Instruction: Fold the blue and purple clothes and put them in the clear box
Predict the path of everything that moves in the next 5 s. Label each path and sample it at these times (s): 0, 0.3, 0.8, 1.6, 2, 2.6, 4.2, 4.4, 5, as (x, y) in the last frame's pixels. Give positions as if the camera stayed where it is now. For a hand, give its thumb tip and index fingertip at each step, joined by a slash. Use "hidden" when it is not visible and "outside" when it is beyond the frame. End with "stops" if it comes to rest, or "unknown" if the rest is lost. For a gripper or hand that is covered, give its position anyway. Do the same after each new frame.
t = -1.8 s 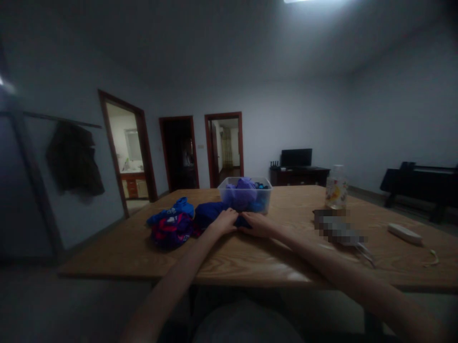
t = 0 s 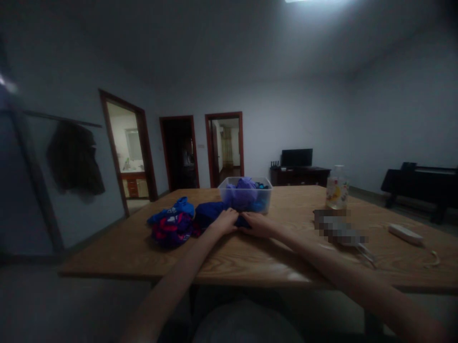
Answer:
dark blue garment: (219, 215) (219, 215) (219, 215) (224, 214) (229, 213) stops
left hand: (236, 228)/(240, 218) (236, 228)/(240, 217) (237, 228)/(239, 218) (243, 224)/(241, 212) (235, 213)/(240, 206) (240, 217)/(244, 204) (244, 220)/(244, 211) (251, 230)/(249, 206) (245, 217)/(246, 203)
right hand: (240, 229)/(238, 218) (241, 229)/(238, 217) (241, 229)/(239, 219) (245, 223)/(241, 210) (246, 207)/(244, 203) (244, 213)/(245, 206) (245, 216)/(246, 208) (244, 213)/(247, 207) (246, 209)/(245, 206)

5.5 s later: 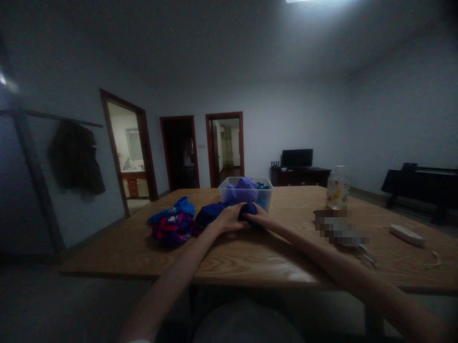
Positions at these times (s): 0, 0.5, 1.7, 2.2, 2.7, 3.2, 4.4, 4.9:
left hand: (250, 225)/(248, 203) (250, 220)/(248, 205) (249, 222)/(246, 209) (251, 224)/(246, 210) (251, 228)/(246, 212) stops

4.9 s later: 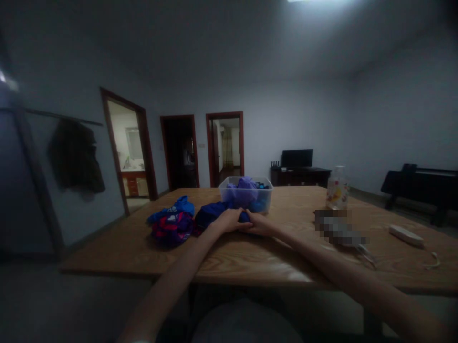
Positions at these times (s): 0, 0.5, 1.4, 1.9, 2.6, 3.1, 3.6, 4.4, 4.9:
right hand: (242, 231)/(241, 212) (242, 231)/(241, 212) (242, 232)/(241, 214) (243, 232)/(242, 215) (242, 232)/(242, 215) (243, 233)/(242, 215) (243, 233)/(242, 215) (247, 229)/(243, 213) (244, 222)/(244, 206)

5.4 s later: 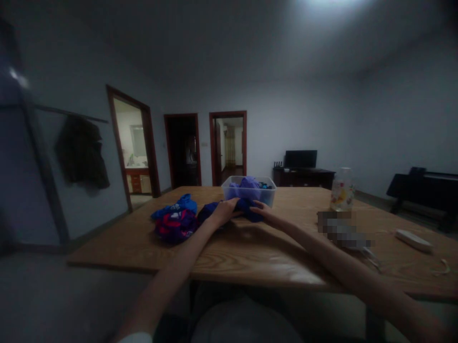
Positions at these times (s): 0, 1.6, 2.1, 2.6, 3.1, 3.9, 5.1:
dark blue garment: (231, 212) (238, 223) stops
left hand: (242, 212)/(242, 201) (254, 216)/(247, 207) (250, 219)/(247, 208) (245, 221)/(248, 207) (247, 220)/(247, 204) (248, 219)/(246, 204) (249, 223)/(248, 206)
right hand: (249, 209)/(247, 203) (251, 220)/(249, 204) (256, 214)/(252, 208) (248, 216)/(252, 209) unknown

